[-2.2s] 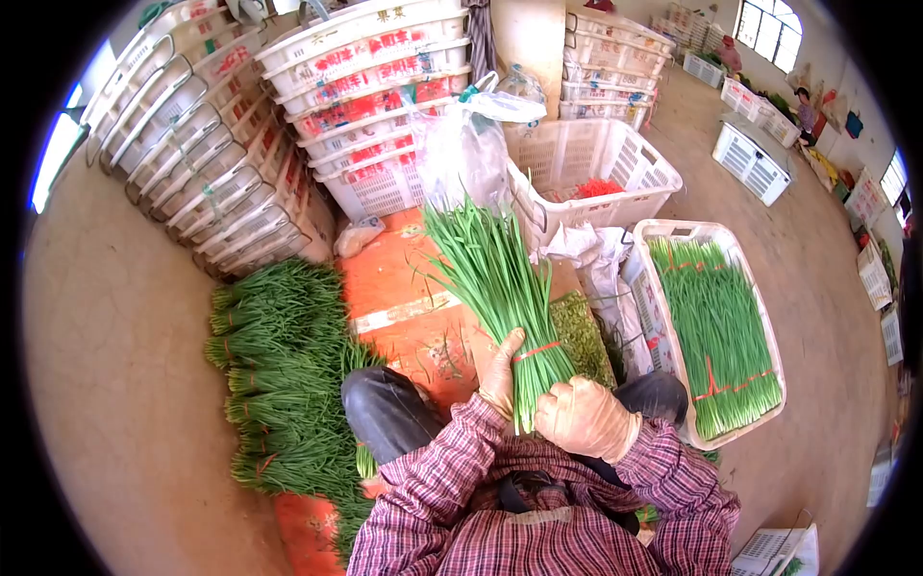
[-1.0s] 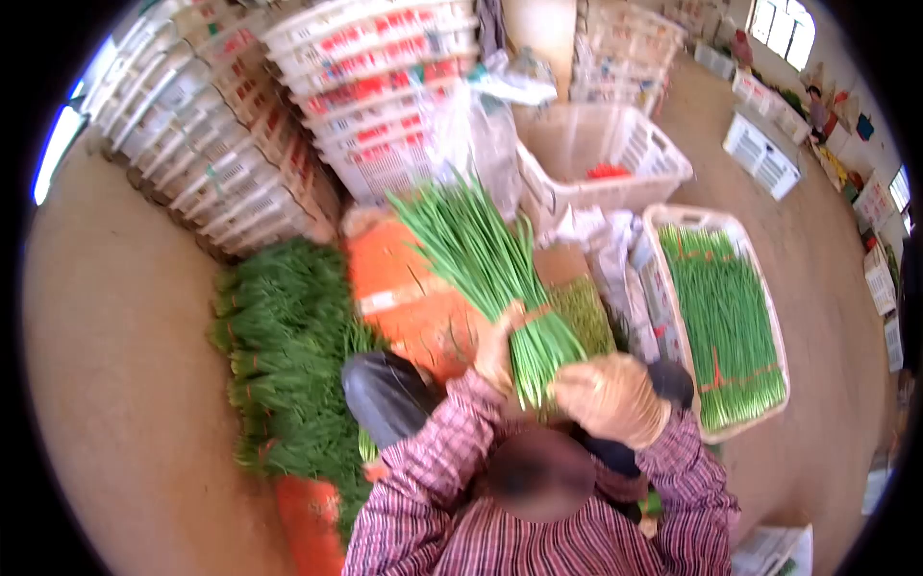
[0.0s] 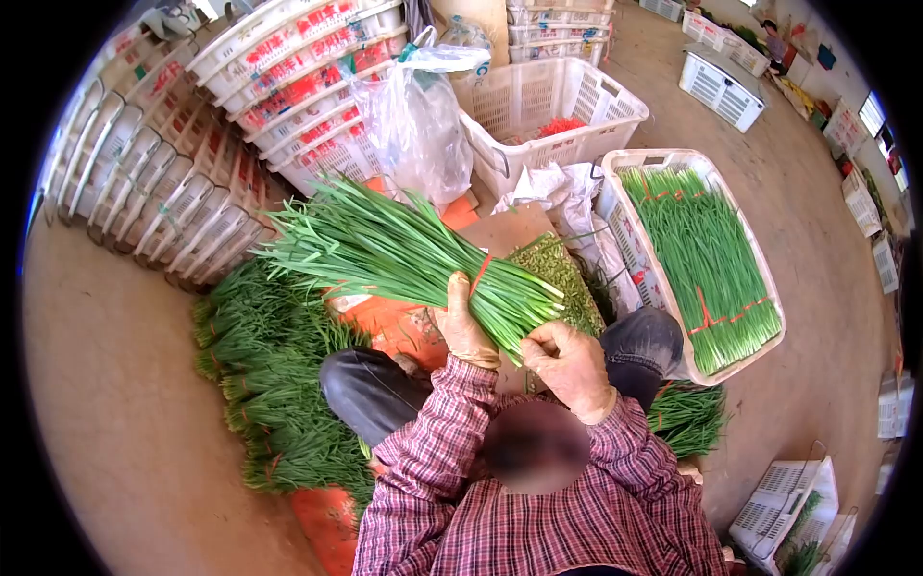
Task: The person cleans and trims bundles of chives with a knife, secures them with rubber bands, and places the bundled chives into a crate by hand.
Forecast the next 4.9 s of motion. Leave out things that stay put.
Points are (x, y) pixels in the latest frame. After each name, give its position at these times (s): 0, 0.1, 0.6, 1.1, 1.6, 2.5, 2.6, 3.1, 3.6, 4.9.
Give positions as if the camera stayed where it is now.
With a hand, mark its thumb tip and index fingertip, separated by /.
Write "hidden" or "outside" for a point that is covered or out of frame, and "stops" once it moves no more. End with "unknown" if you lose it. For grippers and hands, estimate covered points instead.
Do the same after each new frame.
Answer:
chive bundle with red rubber band: (421, 262) (420, 257) (419, 248) (416, 249) (426, 253) (428, 249) (424, 253) (419, 256) (421, 260) (442, 251)
left hand: (460, 276)/(463, 267) (456, 273)/(460, 263) (433, 262)/(458, 251) (421, 260)/(448, 250) (452, 272)/(463, 259) (462, 280)/(475, 263) (462, 280)/(474, 264) (424, 271)/(456, 254) (439, 276)/(461, 262) (467, 274)/(475, 271)
right hand: (526, 347)/(533, 339) (522, 350)/(529, 344) (583, 369)/(593, 366) (694, 342)/(700, 344) (565, 342)/(574, 316) (568, 335)/(564, 307) (572, 336)/(570, 310) (675, 342)/(676, 319) (647, 317)/(649, 297) (564, 353)/(571, 347)

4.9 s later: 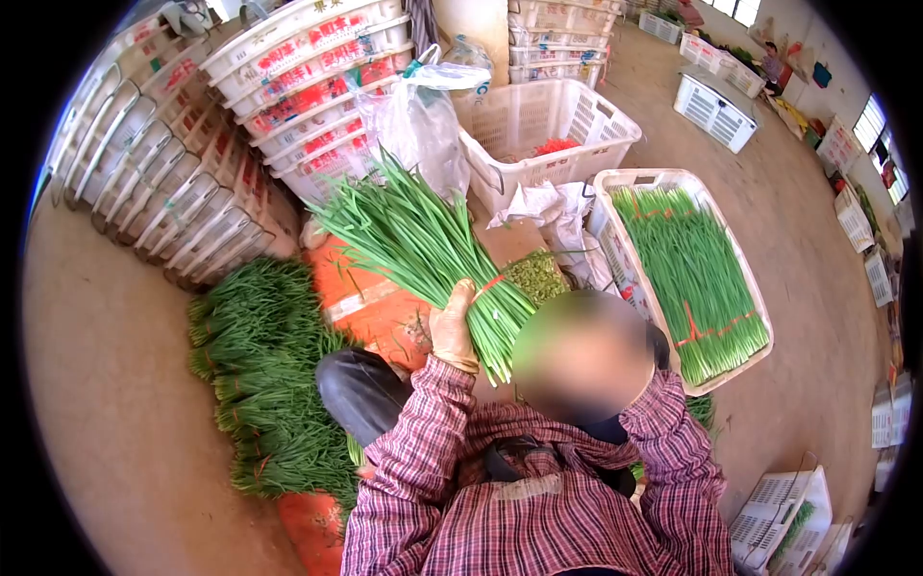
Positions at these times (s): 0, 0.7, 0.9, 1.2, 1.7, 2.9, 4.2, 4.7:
left hand: (461, 281)/(468, 279) (450, 282)/(460, 271) (463, 283)/(464, 270) (467, 278)/(470, 272) (474, 288)/(474, 275) (474, 261)/(472, 249) (462, 268)/(479, 258) (432, 266)/(459, 259)
right hand: (551, 355)/(558, 349) (546, 340)/(550, 326) (549, 338)/(554, 326) (546, 335)/(550, 321) (540, 336)/(547, 325) (547, 339)/(547, 328) (532, 360)/(532, 333) (667, 355)/(669, 351)

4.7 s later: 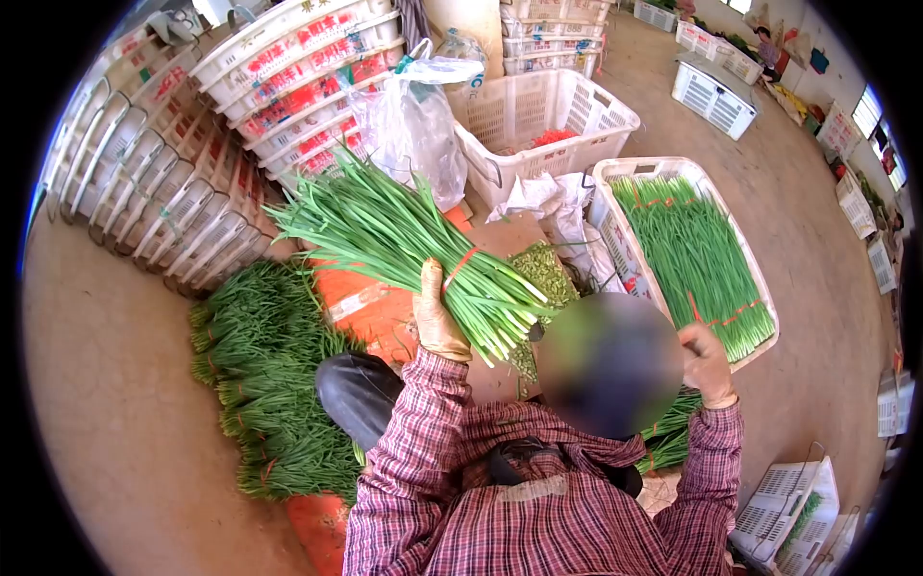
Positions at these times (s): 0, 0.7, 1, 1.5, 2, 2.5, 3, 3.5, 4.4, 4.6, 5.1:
chive bundle with red rubber band: (418, 251) (420, 248) (418, 249) (401, 249) (407, 255) (402, 256) (416, 252) (409, 254) (377, 268) (400, 263) (430, 269)
left hand: (424, 264)/(452, 256) (439, 265)/(454, 255) (433, 266)/(452, 253) (430, 271)/(448, 254) (421, 269)/(454, 253) (403, 268)/(442, 252) (419, 272)/(457, 256) (426, 278)/(465, 260) (367, 294)/(426, 263) (398, 310)/(437, 265) (427, 328)/(461, 288)
right hand: (672, 350)/(674, 345) (565, 333)/(568, 321) (522, 335)/(521, 322) (522, 330)/(521, 310) (536, 357)/(537, 342) (669, 321)/(668, 321) (587, 326)/(587, 312) (557, 349)/(552, 327) (605, 334)/(598, 309) (565, 318)/(552, 280) (479, 276)/(478, 269)

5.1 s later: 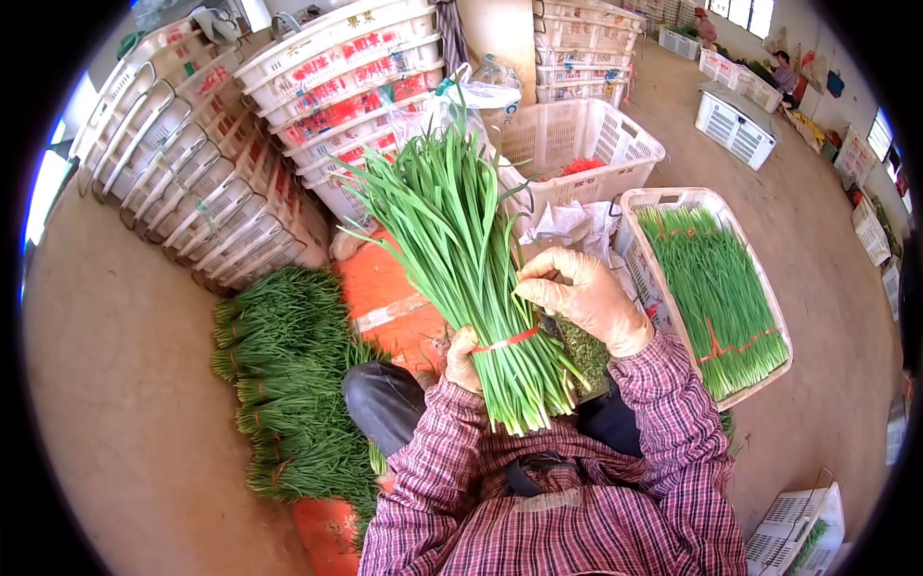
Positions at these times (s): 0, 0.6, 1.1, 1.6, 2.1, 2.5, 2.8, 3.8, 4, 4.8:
chive bundle with red rubber band: (473, 282) (491, 278) (490, 278) (494, 289) (502, 290) (497, 288) (497, 291) (573, 268) (574, 275) (527, 336)
single chive leaf: (511, 252) (545, 205) hidden hidden hidden hidden hidden hidden hidden hidden
single chive leaf: hidden hidden hidden hidden hidden (602, 260) (639, 266) hidden hidden hidden
left hand: (468, 337)/(500, 303) (480, 331)/(518, 311) (484, 334)/(513, 314) (463, 335)/(525, 300) (476, 341)/(538, 311) (476, 323)/(527, 296) (477, 320)/(520, 293) (471, 281)/(485, 275) (558, 334)/(479, 230) (465, 292)/(505, 246)
right hand: (523, 289)/(520, 284) (561, 254)/(562, 255) (601, 289)/(606, 270) (563, 294)/(558, 281) (539, 284)/(543, 287) (593, 278)/(585, 285) (648, 255)/(640, 253) (562, 279)/(590, 219) (549, 282)/(588, 222) (558, 326)/(584, 248)

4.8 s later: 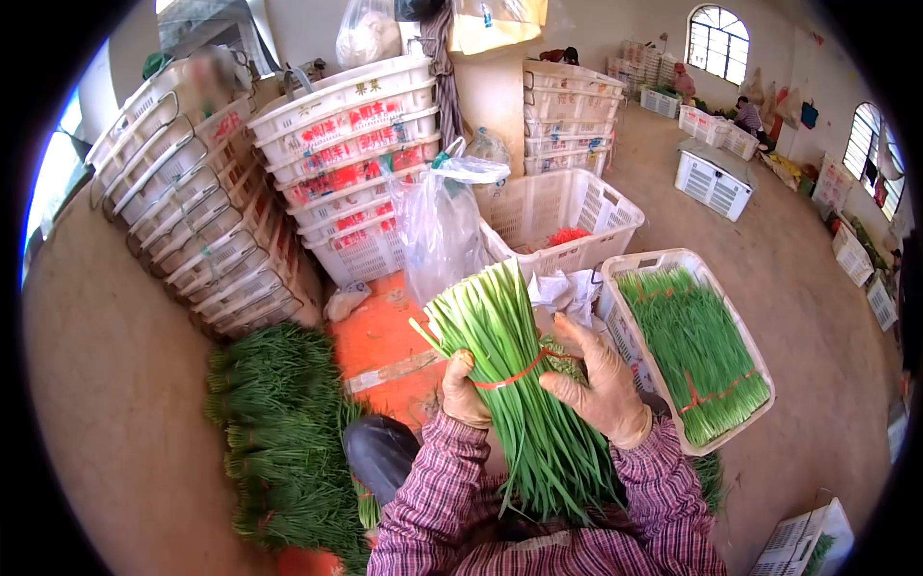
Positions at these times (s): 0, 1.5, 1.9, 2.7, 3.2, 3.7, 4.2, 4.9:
chive bundle with red rubber band: (516, 392) (535, 397) (535, 395) (536, 395) (545, 399) (530, 405) (524, 395) (683, 292)
single chive stalk: hidden hidden hidden hidden (578, 363) (671, 220) hidden hidden
left hand: (464, 354)/(497, 316) (550, 397)/(533, 324) (551, 390)/(533, 322) (554, 386)/(532, 322) (555, 388)/(539, 329) (524, 384)/(518, 338) (477, 360)/(502, 327) (632, 319)/(619, 292)
right hand: (543, 381)/(564, 316) (561, 357)/(570, 348) (565, 345)/(576, 337) (573, 352)/(576, 334) (585, 318)/(592, 309) (742, 166)/(741, 167) (517, 444)/(549, 360) (684, 313)/(700, 273)

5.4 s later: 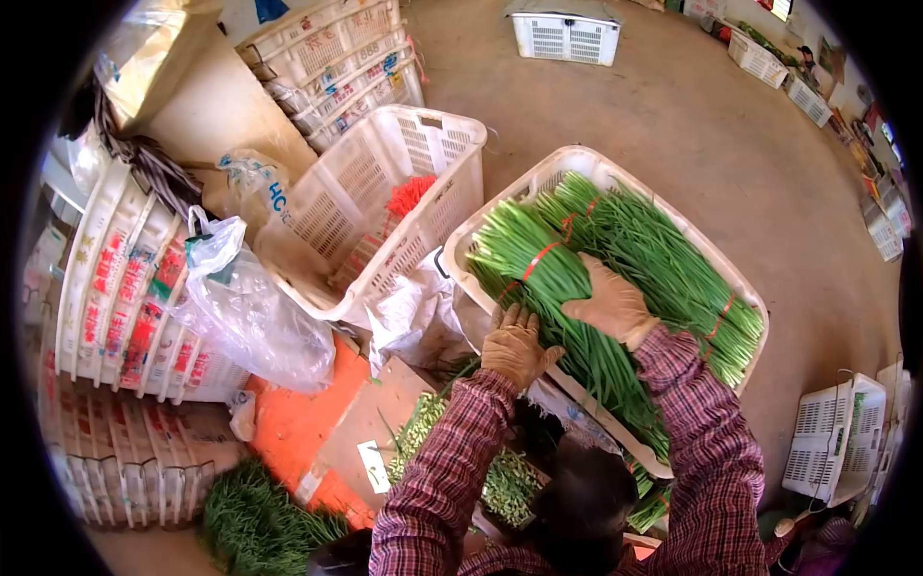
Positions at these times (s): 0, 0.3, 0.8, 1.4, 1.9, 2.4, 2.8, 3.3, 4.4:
chive bundle with red rubber band: (565, 295) (533, 298) (540, 283) (531, 296) (531, 303) (560, 320) (556, 316) (557, 321) hidden
left hand: (561, 350)/(530, 309) (536, 348)/(532, 324) (514, 306)/(493, 274) (552, 294)/(541, 264) (547, 283)/(537, 268) (544, 284)/(540, 276) (543, 283)/(540, 276) (543, 295)/(538, 271) outside
right hand: (570, 306)/(588, 251) (531, 309)/(547, 265) (541, 297)/(557, 246) (528, 321)/(531, 284) (531, 330)/(546, 292) (614, 399)/(611, 357) (590, 380)/(589, 342) (585, 382)/(584, 344) (488, 508)/(483, 487)

